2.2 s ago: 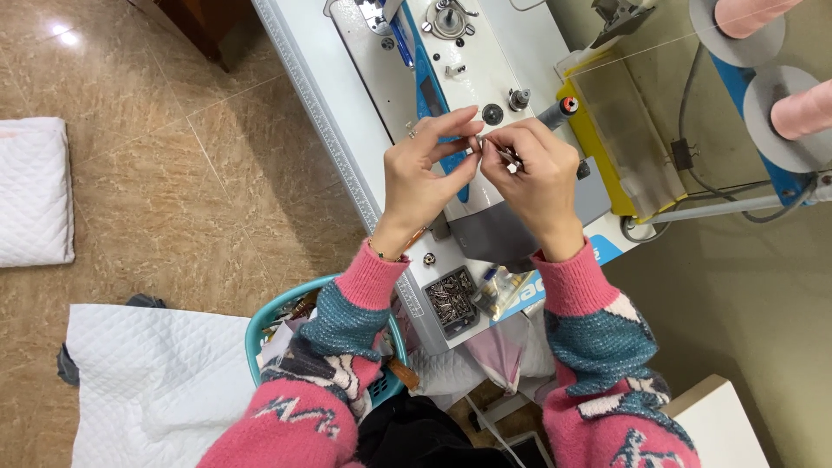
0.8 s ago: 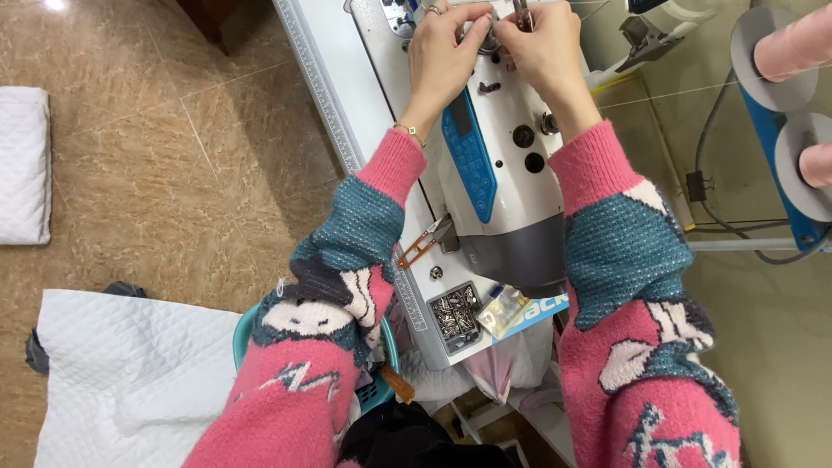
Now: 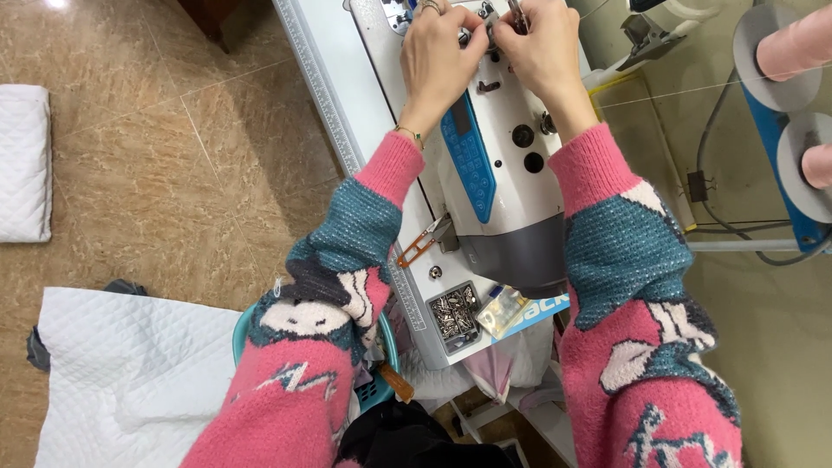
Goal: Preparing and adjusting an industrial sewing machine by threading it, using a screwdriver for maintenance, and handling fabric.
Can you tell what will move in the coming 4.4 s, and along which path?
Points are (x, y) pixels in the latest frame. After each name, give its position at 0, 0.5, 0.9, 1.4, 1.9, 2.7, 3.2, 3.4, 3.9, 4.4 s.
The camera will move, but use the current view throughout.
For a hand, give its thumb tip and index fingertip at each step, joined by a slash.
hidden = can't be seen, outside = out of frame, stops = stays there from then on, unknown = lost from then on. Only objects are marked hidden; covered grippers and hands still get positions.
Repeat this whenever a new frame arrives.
metal tweezers: (517, 16) (517, 12) (533, 16) (507, 28) hidden hidden (550, 345) (543, 342) (542, 347) (554, 366)
left hand: (478, 25)/(475, 34) (478, 25)/(483, 11) (485, 25)/(484, 22) (485, 41)/(483, 8) (421, 70)/(418, 67) (404, 292)/(412, 286) (486, 343)/(480, 314) (482, 345)/(476, 311) (455, 275)/(443, 258) (461, 305)/(454, 301)
right hand: (508, 30)/(515, 43) (501, 33)/(505, 47) (501, 27)/(505, 29) (494, 26)/(494, 32) unknown

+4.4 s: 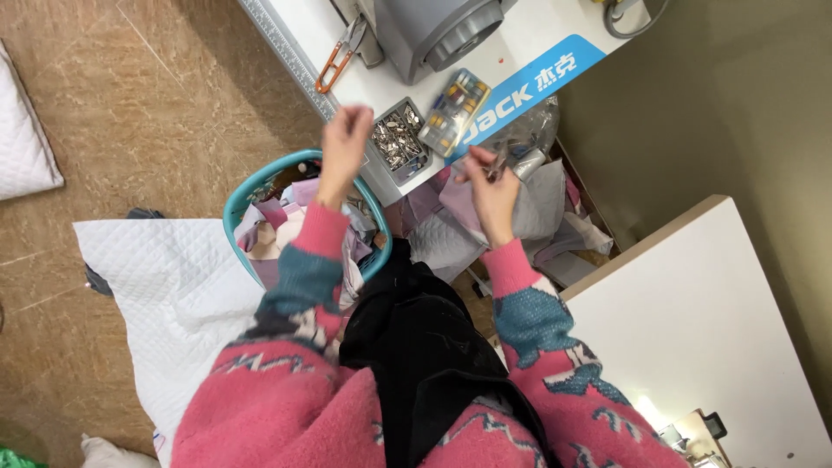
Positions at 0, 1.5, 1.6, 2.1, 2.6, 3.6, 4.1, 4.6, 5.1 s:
metal tweezers: (497, 164) (598, 290) (619, 294) (656, 338) (679, 444) outside outside outside outside
round metal bobbin case: hidden (535, 223) (544, 220) (626, 312) (667, 405) outside outside (604, 463) outside
left hand: (375, 113)/(372, 113) (538, 218)/(544, 214) (549, 220)/(556, 210) (646, 334)/(661, 313) (697, 441)/(709, 419) outside outside outside outside
right hand: (465, 162)/(471, 149) (587, 265)/(574, 267) (619, 274)/(597, 272) (645, 314)/(646, 308) (676, 433)/(663, 429) outside outside outside outside

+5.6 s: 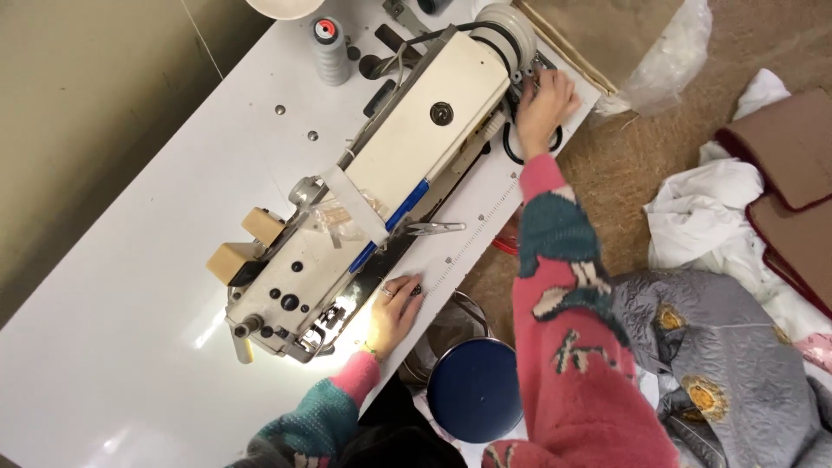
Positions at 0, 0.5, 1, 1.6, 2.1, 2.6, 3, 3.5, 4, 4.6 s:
left hand: (421, 295)/(420, 277) (412, 282)/(410, 266) (418, 286)/(407, 265) (335, 467)/(334, 454) outside outside outside outside outside outside
right hand: (530, 80)/(533, 70) (530, 80)/(533, 73) (539, 70)/(541, 72) (372, 405)/(376, 403) outside outside outside outside outside outside

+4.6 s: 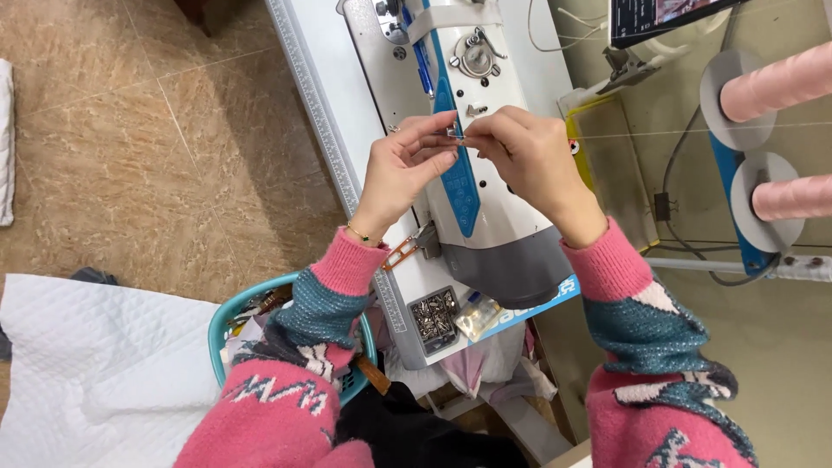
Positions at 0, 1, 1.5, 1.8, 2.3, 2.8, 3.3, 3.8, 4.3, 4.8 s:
small metal bobbin: (454, 131) (473, 153) (484, 145) (503, 134) (523, 116) (506, 72) (503, 75) (512, 68) (489, 50) (495, 53)
pink thread strand: (630, 135) (645, 139) (654, 138) (661, 137) (667, 132) (656, 135) (653, 133) (661, 132) stops
left hand: (456, 155)/(450, 112) (468, 154)/(470, 127) (476, 148)/(479, 128) (498, 138)/(504, 122) (514, 119)/(520, 104) (502, 80)/(506, 63) (494, 77)/(500, 66) (508, 65)/(513, 60) (485, 42)/(478, 46) (490, 43)/(494, 45)
right hand: (472, 131)/(468, 134) (482, 149)/(482, 152) (482, 163)/(482, 166) (504, 138)/(505, 142) (530, 110)/(524, 116) (508, 101)/(507, 111) (501, 78)/(501, 87) (507, 73)/(503, 87) (507, 72)/(502, 86) (508, 63)/(510, 61)

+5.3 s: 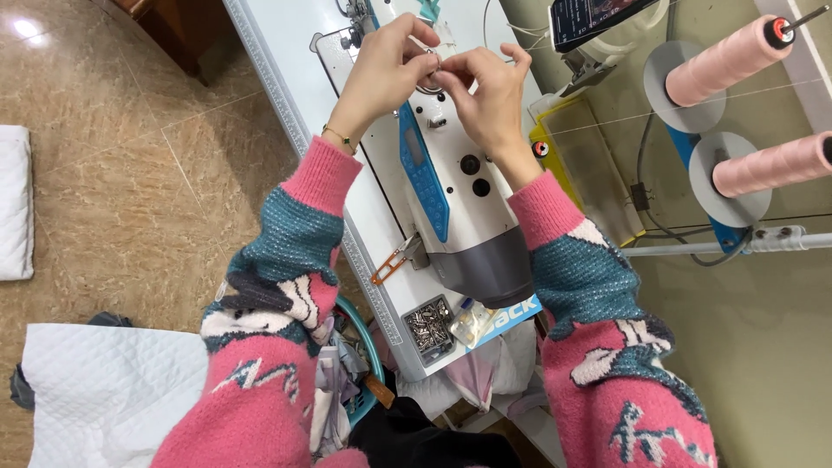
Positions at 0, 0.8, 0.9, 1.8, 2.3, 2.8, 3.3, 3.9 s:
left hand: (436, 57)/(437, 50) (429, 58)/(435, 59) (427, 59)/(435, 64) (422, 63)/(418, 53) (397, 140)/(385, 124) outside outside outside
right hand: (437, 69)/(444, 75) (438, 61)/(440, 72) (438, 62)/(440, 71) (446, 62)/(448, 69) (479, 87)/(479, 61) outside outside outside

